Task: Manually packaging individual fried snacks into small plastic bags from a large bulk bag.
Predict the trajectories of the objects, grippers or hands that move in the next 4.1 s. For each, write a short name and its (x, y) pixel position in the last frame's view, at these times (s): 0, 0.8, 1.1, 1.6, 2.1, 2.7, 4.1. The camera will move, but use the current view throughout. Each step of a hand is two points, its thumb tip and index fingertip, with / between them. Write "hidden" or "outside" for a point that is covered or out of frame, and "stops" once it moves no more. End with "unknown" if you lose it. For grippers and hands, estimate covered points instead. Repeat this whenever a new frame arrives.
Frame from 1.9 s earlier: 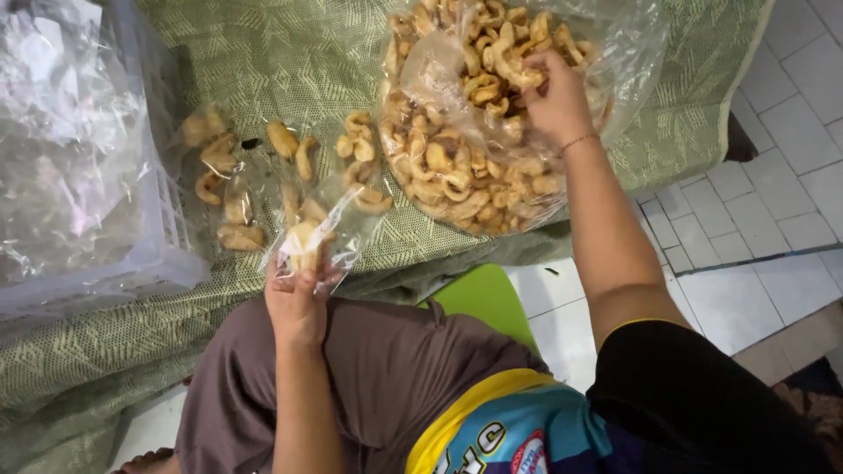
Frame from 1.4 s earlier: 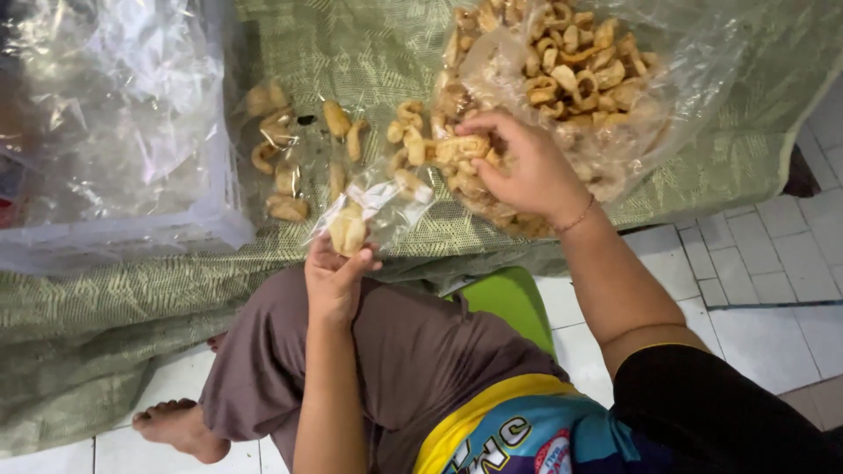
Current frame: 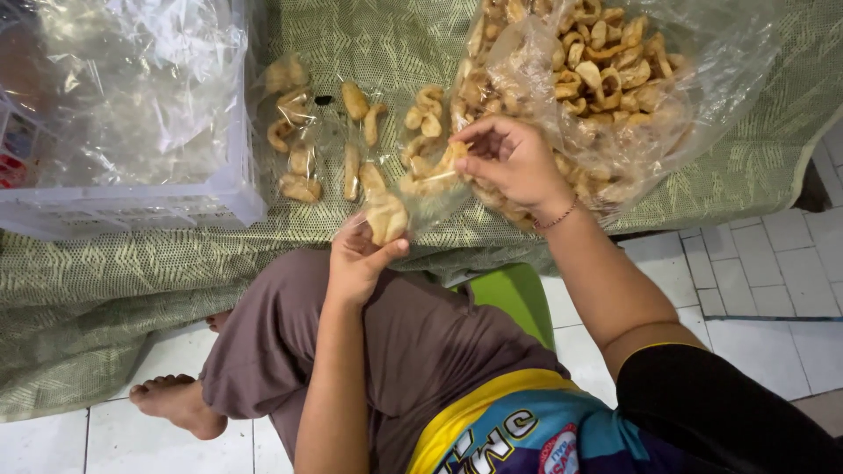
small clear plastic bag: (408, 204) (405, 213) (399, 217) (398, 218) (394, 223) (407, 37) (392, 67)
long curved fried snack: (441, 171) (431, 213) (423, 217) (419, 218) (409, 223) (413, 37) (401, 64)
left hand: (407, 241)/(386, 208) (402, 241)/(388, 216) (409, 241)/(394, 214) (407, 241)/(389, 212) (401, 239)/(378, 208) (407, 233)/(399, 213) (406, 235)/(402, 222)
right hand: (455, 170)/(457, 136) (448, 205)/(450, 183) (444, 187)/(443, 192) (443, 208)/(426, 181) (441, 216)/(423, 193) (434, 32)/(423, 25) (129, 107)/(156, 103)

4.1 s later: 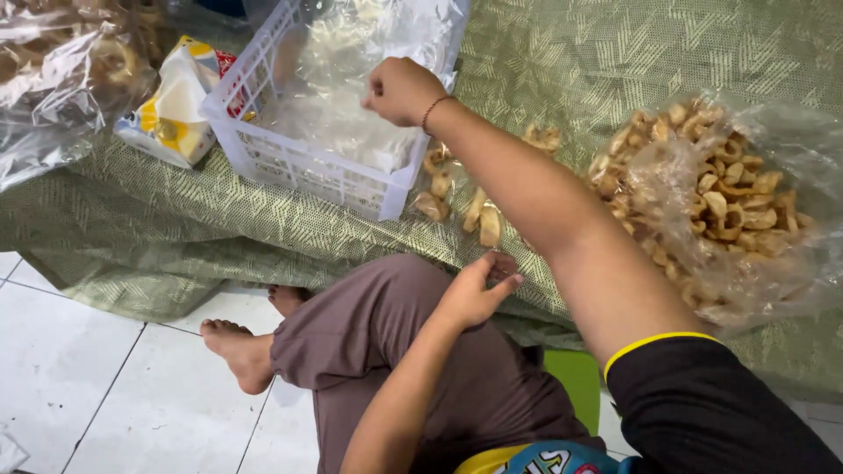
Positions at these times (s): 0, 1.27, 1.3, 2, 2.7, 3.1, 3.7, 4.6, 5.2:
small clear plastic bag: (362, 112) (517, 290) (519, 286) (518, 307) (519, 289) (519, 292) (531, 260) (524, 260) (536, 255)
left hand: (519, 277)/(515, 266) (507, 257)/(501, 262) (505, 254)/(504, 262) (514, 268)/(502, 267) (510, 261)/(512, 265) (514, 270)/(503, 258) (517, 273)/(501, 248) (489, 256)/(480, 256) (487, 250)/(484, 248)
right hand: (361, 104)/(388, 108) (534, 262)/(549, 237) (530, 261)/(545, 235) (528, 259)/(518, 245) (523, 256)/(524, 231) (531, 276)/(515, 258) (564, 245)/(568, 250) (571, 264)/(563, 267) (597, 256)/(572, 236)

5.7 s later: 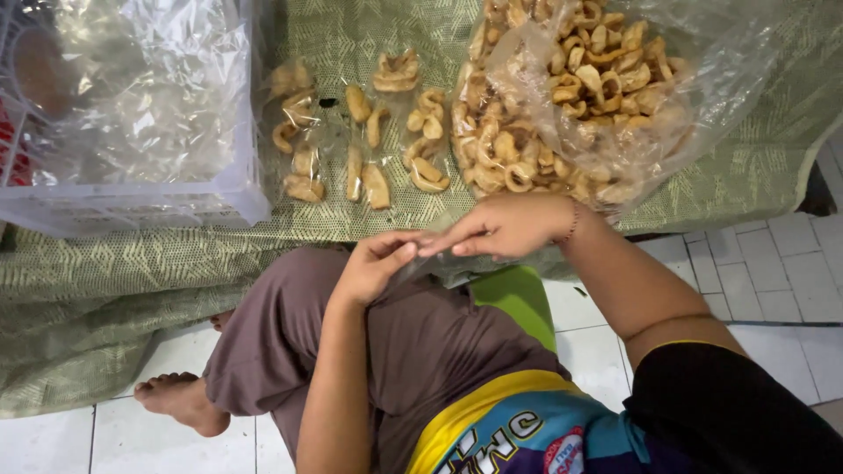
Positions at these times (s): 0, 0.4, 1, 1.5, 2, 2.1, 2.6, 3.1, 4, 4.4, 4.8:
small clear plastic bag: (419, 258) (409, 226) (416, 223) (422, 226) (394, 181) (399, 181) (417, 211) (427, 207) (421, 226) (420, 223) (355, 178)
C-shaped fried snack: hidden hidden hidden (630, 124) (612, 93) (626, 66) (457, 179) (458, 188) (426, 214) (418, 236) (384, 201)
left hand: (420, 248)/(428, 236) (388, 227)/(394, 223) (396, 232)/(398, 219) (398, 228)/(401, 221) (374, 189)/(379, 176) (385, 194)/(389, 185) (393, 207)/(401, 189) (399, 209)/(407, 196) (416, 243)/(403, 193) (415, 227)/(405, 204) (362, 200)/(354, 188)
right hand: (458, 249)/(429, 252) (438, 220)/(420, 204) (623, 105)/(615, 104) (630, 175)/(638, 129) (608, 114)/(622, 83) (615, 81)/(641, 60) (473, 171)/(467, 159) (461, 182)/(457, 171) (438, 180)/(431, 180) (430, 200)/(419, 169) (611, 46)/(610, 46)

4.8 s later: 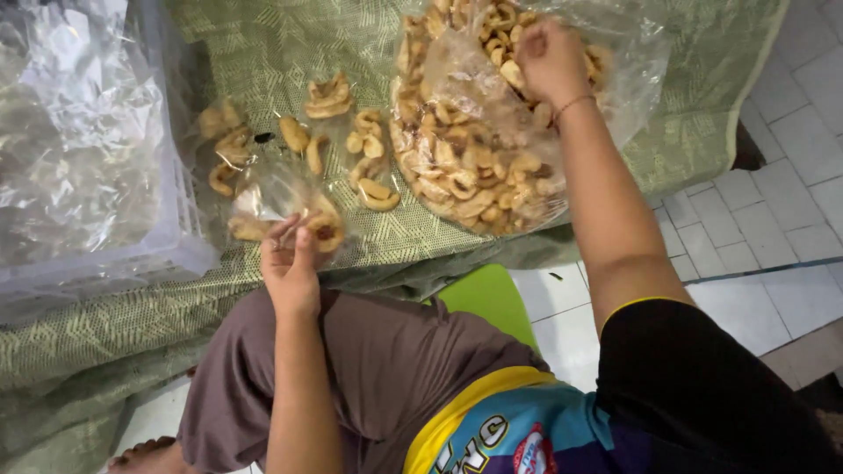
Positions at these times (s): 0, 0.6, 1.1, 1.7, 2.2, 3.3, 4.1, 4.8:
small clear plastic bag: (290, 213) (327, 220) (356, 216) (361, 238) (332, 162) (262, 96) stops
C-shaped fried snack: (324, 232) (346, 234) (357, 238) (350, 252) (322, 172) (261, 99) stops
curled fried snack: hidden (493, 39) (348, 187) (366, 255) (336, 161) (262, 89) stops
small clear plastic bag: hidden hidden hidden hidden hidden hidden (53, 74) (92, 116)
left hand: (303, 233)/(295, 222) (358, 247)/(335, 224) (370, 253)/(343, 226) (358, 247)/(341, 222) (311, 231)/(307, 214) (356, 250)/(344, 238) stops
right hand: (521, 47)/(520, 47) (508, 54)/(512, 36) (368, 181)/(354, 175) (358, 245)/(364, 238) (345, 144)/(337, 144) (144, 165)/(91, 140) (78, 69)/(67, 66) (80, 77)/(99, 101)

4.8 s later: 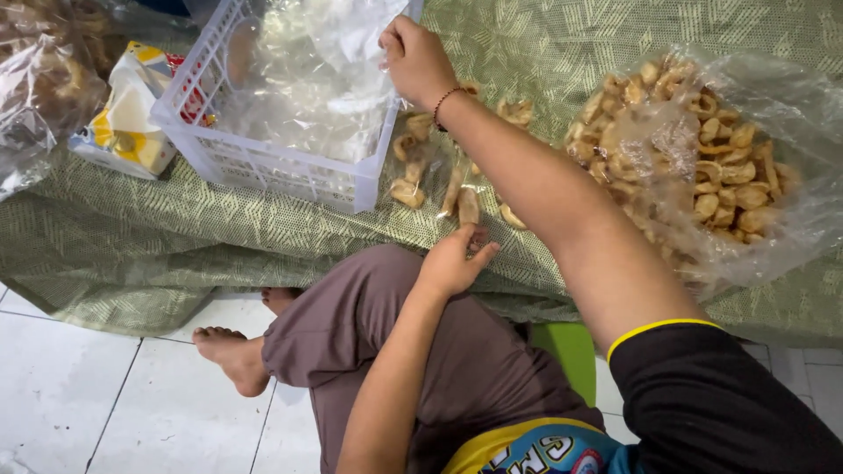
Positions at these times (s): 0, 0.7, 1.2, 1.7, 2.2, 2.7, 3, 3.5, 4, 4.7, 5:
small clear plastic bag: (373, 63) (485, 212) (492, 222) (475, 231) (490, 244) (476, 261) (476, 266) (485, 261) (484, 259) (514, 232) (513, 226)
left hand: (497, 246)/(485, 234) (456, 216)/(452, 206) (451, 207)/(457, 206) (441, 202)/(450, 210) (483, 226)/(463, 221) (480, 237)/(470, 221) (475, 240)/(470, 221) (489, 239)/(468, 209) (487, 246)/(465, 208) (502, 240)/(486, 223) (487, 226)/(474, 224)
right hand: (384, 34)/(384, 54) (528, 190)/(523, 181) (535, 216)/(534, 220) (519, 233)/(519, 203) (518, 238)/(511, 225) (486, 243)/(476, 239) (471, 244)/(468, 233) (485, 238)/(480, 235) (483, 234)/(484, 237) (535, 231)/(531, 228) (560, 223)/(553, 215)

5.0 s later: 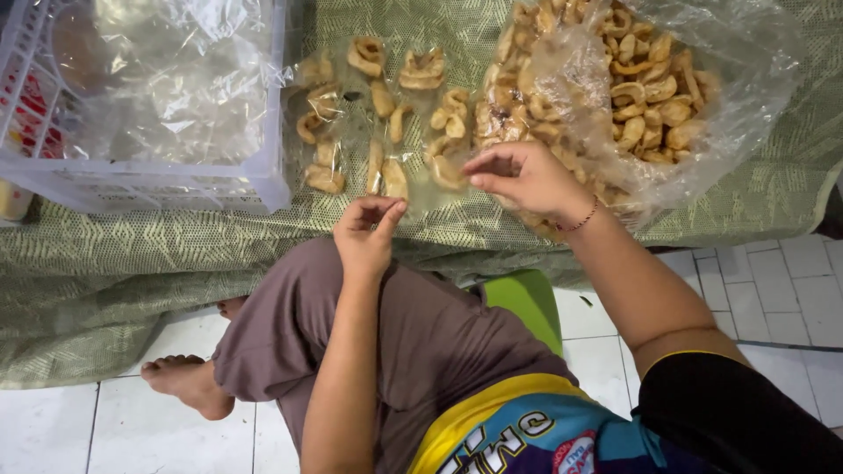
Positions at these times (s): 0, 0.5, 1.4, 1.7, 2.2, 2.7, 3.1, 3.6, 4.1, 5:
small clear plastic bag: (432, 198) (435, 197) (419, 225) (421, 215) (439, 218) (438, 213) (439, 212) (445, 210) stops
large plastic bag of fried snacks: (610, 109) (610, 109) (610, 109) (610, 109) (610, 109) (622, 119) (631, 108) (621, 115) (604, 116) (604, 116)
left hand: (408, 202)/(393, 202) (399, 199)/(399, 201) (405, 206)/(413, 207) (401, 209)/(408, 204) (418, 215)/(423, 210) (421, 214)/(424, 212) (419, 215)/(423, 211) (425, 217)/(426, 209) (425, 216)/(427, 208) (428, 223)/(425, 210)
right hand: (478, 186)/(470, 178) (483, 183)/(468, 188) (464, 205)/(456, 174) (663, 48)/(664, 45) (605, 97)/(653, 87) (530, 76)/(549, 25) (470, 97)/(432, 47) (550, 118)/(583, 67) (560, 88)/(561, 72) (604, 58)/(607, 36)

